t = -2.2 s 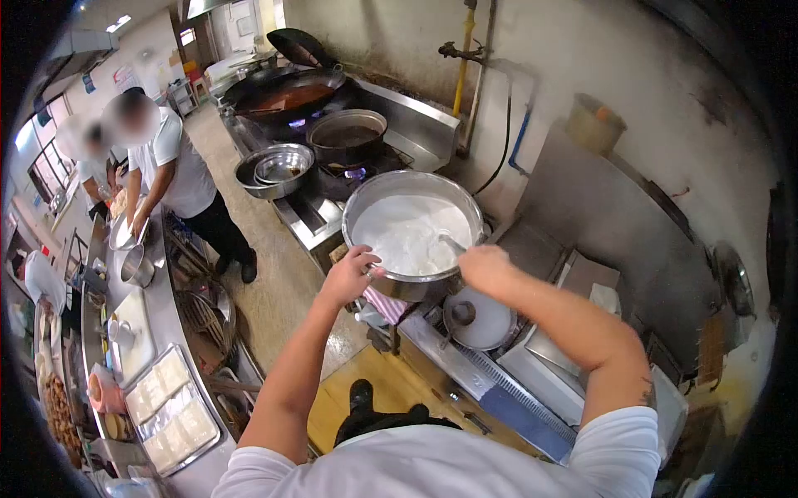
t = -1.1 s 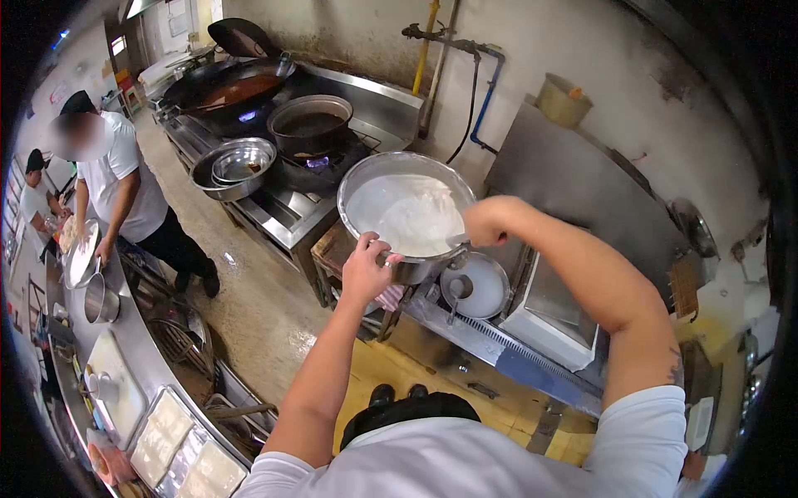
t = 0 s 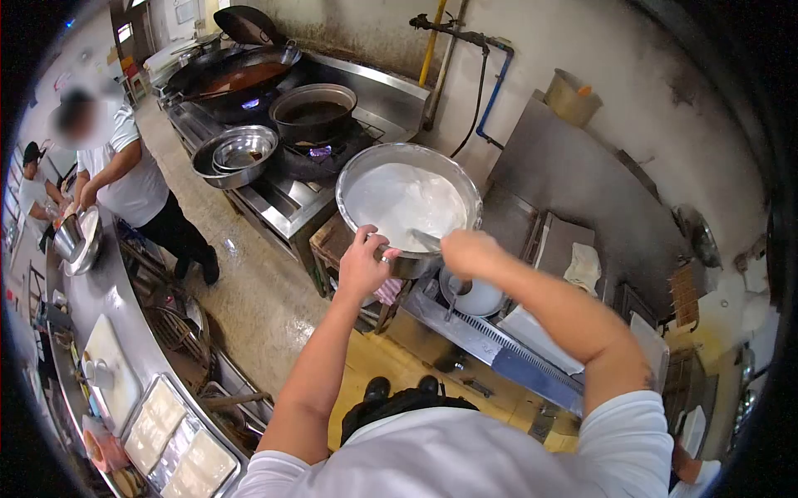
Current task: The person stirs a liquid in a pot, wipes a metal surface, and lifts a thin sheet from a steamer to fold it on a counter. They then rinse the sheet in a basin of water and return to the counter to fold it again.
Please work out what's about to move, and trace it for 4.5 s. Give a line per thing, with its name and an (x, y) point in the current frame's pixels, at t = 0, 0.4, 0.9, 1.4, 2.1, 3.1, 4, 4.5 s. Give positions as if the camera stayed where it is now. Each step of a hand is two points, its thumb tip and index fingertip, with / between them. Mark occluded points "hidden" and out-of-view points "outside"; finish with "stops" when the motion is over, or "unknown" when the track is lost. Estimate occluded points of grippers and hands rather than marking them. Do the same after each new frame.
long metal ladle: (426, 240) (458, 229) (431, 221) (449, 241) (428, 216) (443, 222) (421, 244) (464, 226)
right hand: (457, 259)/(458, 257) (500, 239)/(506, 242) (465, 255)/(467, 254) (468, 242)/(479, 246) (475, 266)/(477, 283) (491, 272)/(496, 265) (460, 264)/(460, 260) (493, 234)/(498, 236)

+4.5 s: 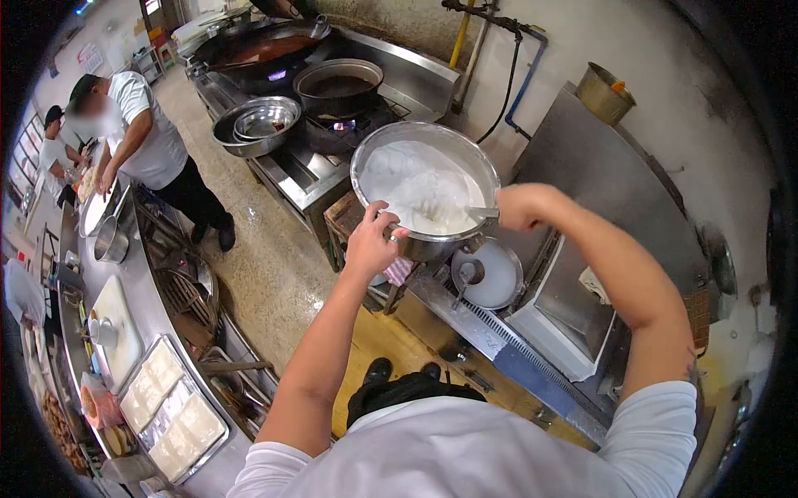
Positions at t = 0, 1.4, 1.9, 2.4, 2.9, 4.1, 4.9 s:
long metal ladle: (480, 213) (457, 198) (472, 225) (460, 231) stops
square steel steamer lid: (574, 303) (574, 303) (574, 303) (574, 303) (579, 288) (481, 325) (254, 483)
small off-white towel: (591, 286) (591, 286) (591, 286) (591, 286) (598, 273) (524, 398) outside
left hand: (407, 230)/(394, 222) (406, 233)/(396, 224) (410, 235)/(402, 221) (540, 331)/(542, 320) (556, 349)/(555, 341) outside outside
right hand: (508, 223)/(513, 226) (485, 282)/(493, 267) (499, 256)/(504, 235) (599, 317)/(604, 307) (612, 269)/(613, 274) (562, 439)/(587, 428) outside

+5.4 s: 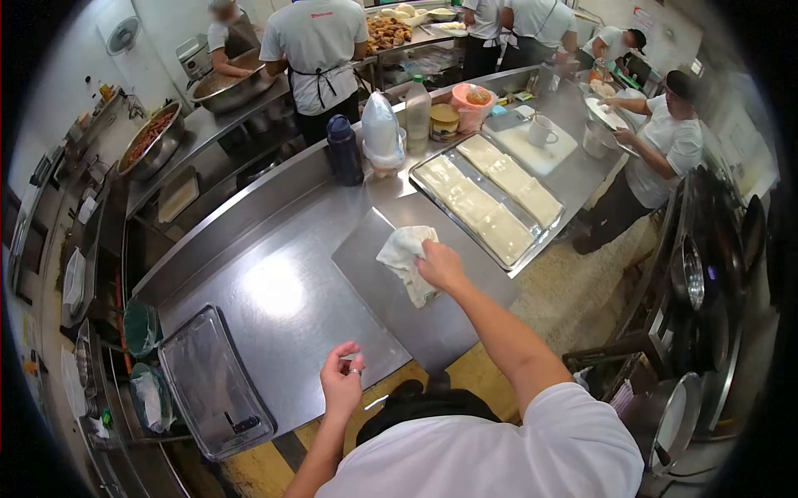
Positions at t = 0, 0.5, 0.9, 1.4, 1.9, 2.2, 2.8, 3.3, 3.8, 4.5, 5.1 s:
left hand: (359, 358)/(353, 344) (387, 351)/(386, 338) (474, 419)/(480, 413) outside outside outside outside outside outside outside (320, 476)/(318, 488)
right hand: (417, 260)/(428, 254) (437, 307)/(448, 292) (485, 432)/(500, 425) outside outside outside outside outside outside unknown

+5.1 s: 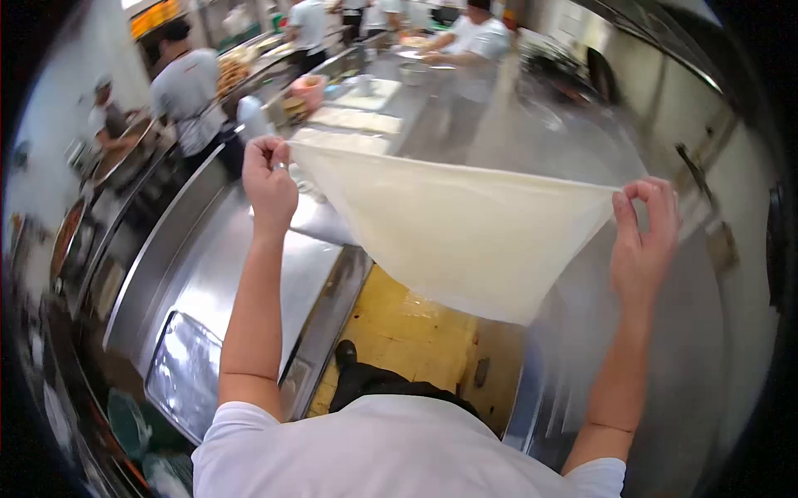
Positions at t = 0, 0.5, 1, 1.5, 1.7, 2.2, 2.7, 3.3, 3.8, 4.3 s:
white cloth with rice noodle sheet: (455, 230) (211, 226) (162, 215) (232, 264) (234, 263) (241, 277) (241, 277) (243, 277) (247, 282) (250, 283)
left hand: (282, 148)/(282, 145) (102, 217)/(97, 221) (87, 242)/(82, 249) (244, 365)/(237, 362) (243, 340)/(238, 338) (212, 261)/(202, 262) (203, 272)/(193, 270) (177, 282)/(174, 283) (196, 308)/(195, 306) (205, 319)/(205, 318)
right hand: (623, 197)/(633, 200) (244, 102)/(249, 96) (189, 128)/(192, 125) (327, 244)/(327, 244) (309, 244)/(306, 241) (215, 236)/(219, 229) (217, 244)/(221, 234) (226, 210)/(225, 210) (251, 220)/(250, 220) (270, 228)/(269, 228)

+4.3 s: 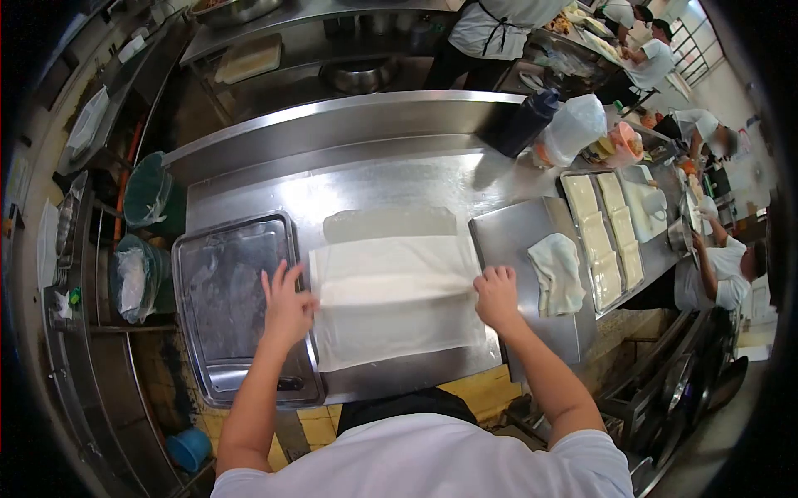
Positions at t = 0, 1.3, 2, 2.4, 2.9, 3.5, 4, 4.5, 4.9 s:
white cloth with rice noodle sheet: (397, 299) (428, 343) (428, 343) hidden hidden hidden hidden hidden hidden
left hand: (312, 308)/(312, 308) (427, 463)/(434, 457) outside outside outside outside outside outside unknown
right hand: (482, 291)/(481, 288) (447, 480)/(453, 473) outside outside outside outside outside unknown

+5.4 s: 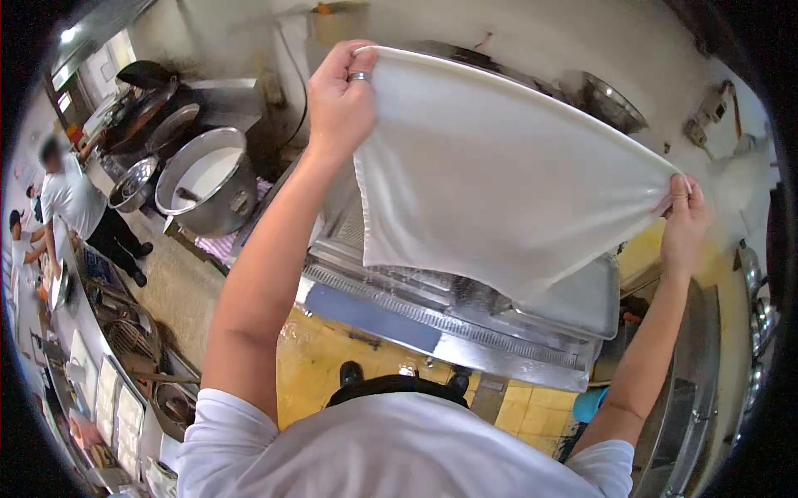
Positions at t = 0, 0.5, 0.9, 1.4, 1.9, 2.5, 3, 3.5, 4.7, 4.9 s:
plain white steaming cloth: (499, 181) (361, 173) (363, 218) (386, 253) (400, 230) (401, 224) (395, 212) (397, 213) (400, 201) (402, 210)
left hand: (365, 53)/(369, 49) (237, 93)/(244, 85) (284, 153)/(287, 154) (333, 198)/(331, 200) (360, 159)/(359, 159) (368, 150)/(365, 146) (362, 154)/(369, 146) (363, 157)/(369, 149) (361, 232)/(368, 218) (383, 246)/(389, 235)
right hand: (678, 171)/(668, 171) (551, 137)/(546, 146) (495, 215)/(490, 224) (459, 240)/(466, 244) (473, 200)/(480, 204) (464, 188)/(472, 186) (394, 173)/(404, 169) (355, 181)/(355, 184) (463, 209)/(465, 211) (469, 188)/(479, 181)

